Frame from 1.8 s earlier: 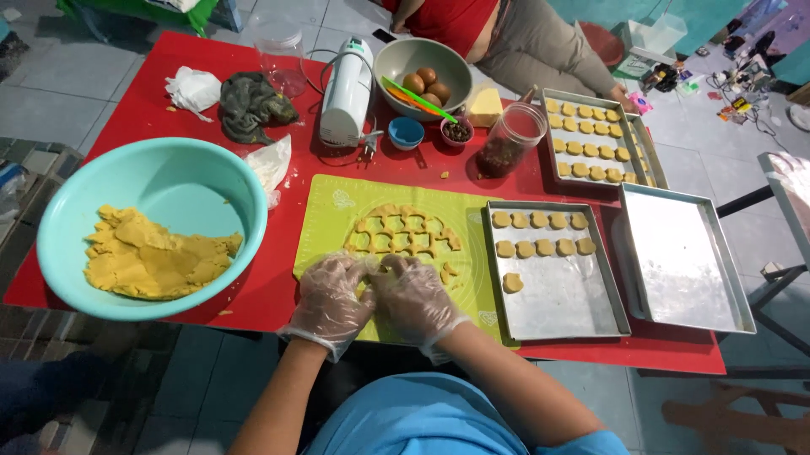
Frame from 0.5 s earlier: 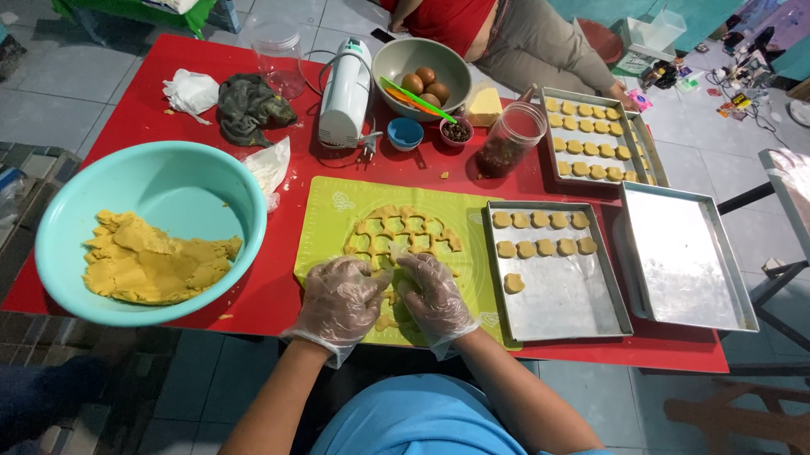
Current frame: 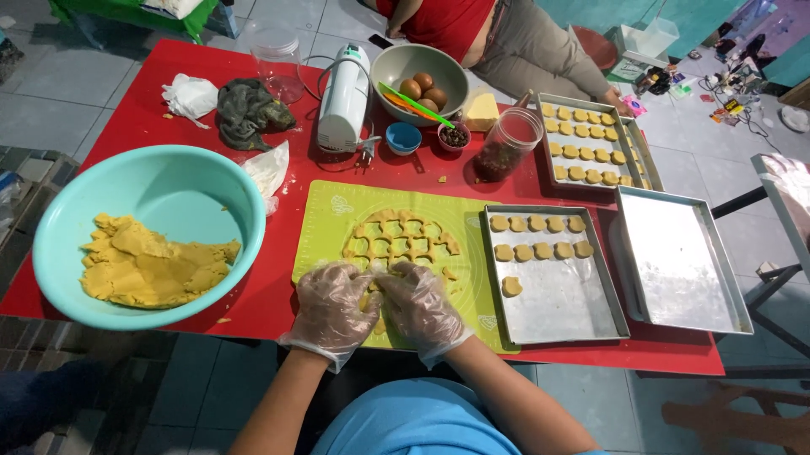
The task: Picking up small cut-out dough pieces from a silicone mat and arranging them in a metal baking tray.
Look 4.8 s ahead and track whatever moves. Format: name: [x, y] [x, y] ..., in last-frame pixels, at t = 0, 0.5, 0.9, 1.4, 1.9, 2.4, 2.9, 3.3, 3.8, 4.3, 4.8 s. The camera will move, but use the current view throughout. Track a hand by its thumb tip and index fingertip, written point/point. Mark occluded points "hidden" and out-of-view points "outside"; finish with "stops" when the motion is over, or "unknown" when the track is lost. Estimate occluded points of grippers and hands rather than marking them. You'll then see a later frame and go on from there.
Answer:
small metal cookie cutter: hidden hidden hidden hidden hidden [380, 276] [381, 286] [371, 287] [372, 290] stops
cut-out yellow dough piece: hidden hidden hidden hidden hidden [381, 276] [381, 286] [371, 287] [372, 290] stops
left hand: [380, 298]/[374, 274] [380, 296]/[373, 267] [376, 292]/[368, 266] [378, 296]/[370, 270] [376, 297]/[371, 277] [380, 293]/[371, 267] [378, 300]/[375, 271] [373, 306]/[373, 275] [371, 306]/[370, 276] [368, 312]/[367, 280] [364, 311]/[364, 281]
right hand: [390, 298]/[379, 278] [381, 293]/[375, 277] [378, 294]/[372, 277] [388, 294]/[384, 270] [391, 295]/[386, 267] [402, 281]/[403, 254] [424, 332]/[424, 300] [405, 339]/[411, 304] [409, 334]/[411, 309] [410, 329]/[410, 311] [409, 326]/[409, 312]

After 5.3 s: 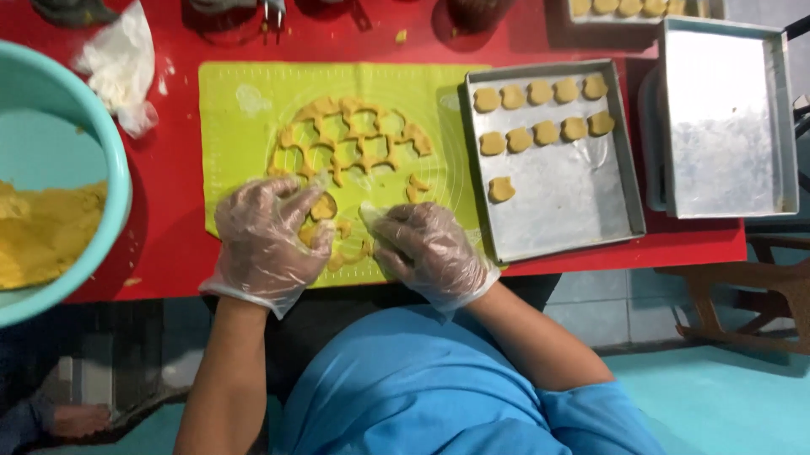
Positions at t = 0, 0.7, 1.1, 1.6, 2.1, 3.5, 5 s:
left hand: [325, 226]/[319, 192] [315, 227]/[311, 189] [321, 224]/[320, 210] [320, 230]/[311, 193] [315, 226]/[310, 194] stops
right hand: [375, 251]/[373, 233] [344, 240]/[331, 219] [344, 227]/[345, 228] [341, 220]/[341, 220] [326, 219]/[327, 218] [316, 213]/[325, 210] [323, 224]/[309, 206]

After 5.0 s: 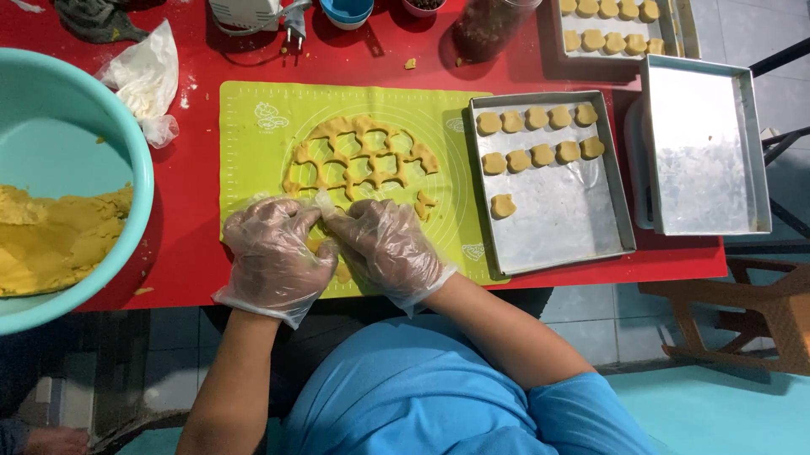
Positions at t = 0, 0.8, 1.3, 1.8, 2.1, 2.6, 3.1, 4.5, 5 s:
left hand: [324, 247]/[319, 215] [325, 247]/[316, 219] [327, 247]/[319, 209] [334, 247]/[333, 206] [347, 253]/[342, 206] [351, 252]/[334, 203] [352, 249]/[344, 203] [347, 255]/[356, 203] [346, 254]/[347, 210]
right hand: [335, 238]/[323, 220] [332, 239]/[323, 231] [340, 241]/[329, 216] [335, 241]/[328, 217] [349, 242]/[351, 194] [355, 238]/[355, 188] [359, 237]/[355, 190] [365, 230]/[362, 191] [362, 230]/[358, 189]

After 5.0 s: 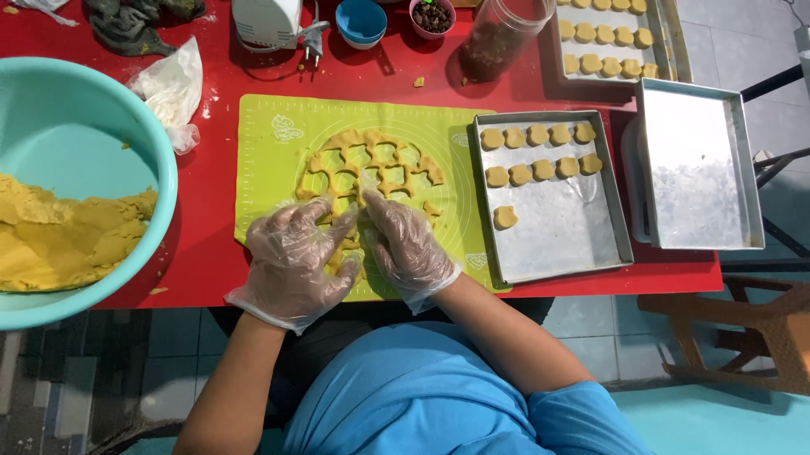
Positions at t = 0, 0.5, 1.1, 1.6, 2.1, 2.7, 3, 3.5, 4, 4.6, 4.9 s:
left hand: [353, 259]/[355, 217] [338, 245]/[330, 215] [339, 244]/[332, 216] [333, 245]/[329, 219] [331, 248]/[329, 220] [337, 244]/[334, 211] [338, 248]/[348, 216] [338, 255]/[349, 221] [338, 251]/[339, 231] [336, 251]/[333, 219] [339, 252]/[335, 225]
right hand: [369, 236]/[367, 197] [350, 243]/[339, 218] [345, 231]/[336, 229] [345, 246]/[333, 225] [341, 238]/[330, 221] [355, 239]/[341, 208] [368, 245]/[356, 200] [367, 242]/[350, 205] [357, 240]/[343, 224] [363, 244]/[342, 211] [354, 245]/[344, 217]

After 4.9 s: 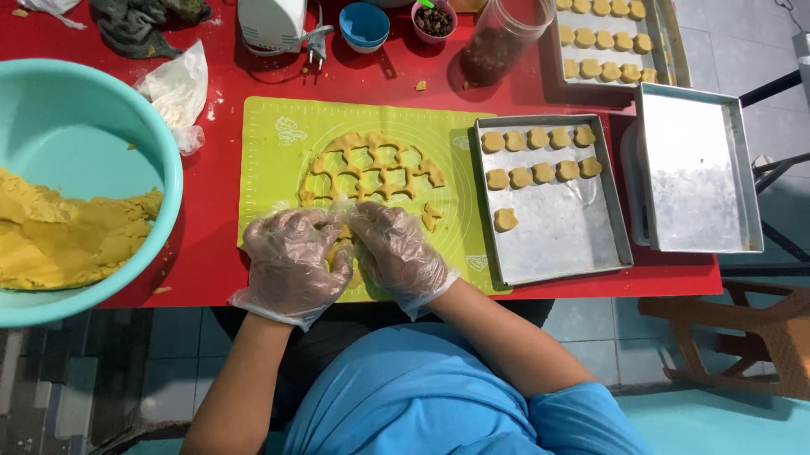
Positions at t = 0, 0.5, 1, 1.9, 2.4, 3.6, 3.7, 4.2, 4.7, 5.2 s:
small metal cookie cutter: hidden hidden hidden [348, 227] [341, 229] [354, 231] [358, 236] [381, 238] [389, 233] [389, 237]
cut-out yellow dough piece: hidden hidden hidden [349, 227] [341, 229] [354, 234] [359, 238] [385, 238] [392, 232] [392, 236]
left hand: [341, 254]/[338, 227] [338, 255]/[332, 225] [339, 252]/[332, 222] [347, 256]/[345, 217] [350, 254]/[325, 196] [358, 244]/[349, 221] [369, 249]/[360, 232] [385, 239]/[389, 231] [381, 228]/[377, 227] [388, 230]/[389, 223]
right hand: [356, 247]/[346, 219] [349, 247]/[337, 212] [348, 244]/[336, 214] [375, 244]/[371, 200] [365, 255]/[346, 211] [361, 236]/[358, 219] [365, 240]/[364, 222] [384, 250]/[381, 220] [387, 249]/[393, 217] [388, 250]/[396, 217]

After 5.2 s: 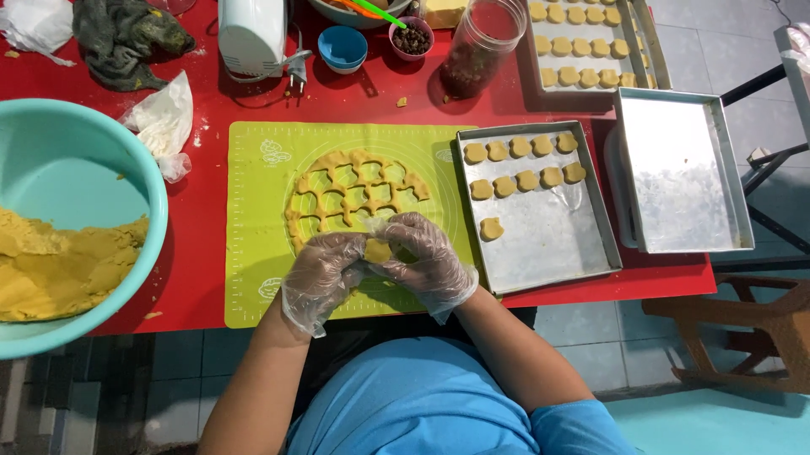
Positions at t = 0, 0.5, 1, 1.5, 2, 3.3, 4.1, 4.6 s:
cut-out yellow dough piece: [377, 250] [379, 252] [379, 253] [377, 249] [424, 252] [515, 223] stops
left hand: [374, 244]/[375, 237] [378, 240]/[379, 238] [378, 239]/[380, 239] [373, 235]/[375, 232] [359, 235]/[364, 235] stops
right hand: [372, 265]/[378, 232] [372, 264]/[378, 231] [375, 265]/[378, 232] [368, 273]/[372, 226] [410, 261]/[420, 229] [509, 244]/[515, 215] [493, 240]/[490, 214] [517, 242]/[511, 217]

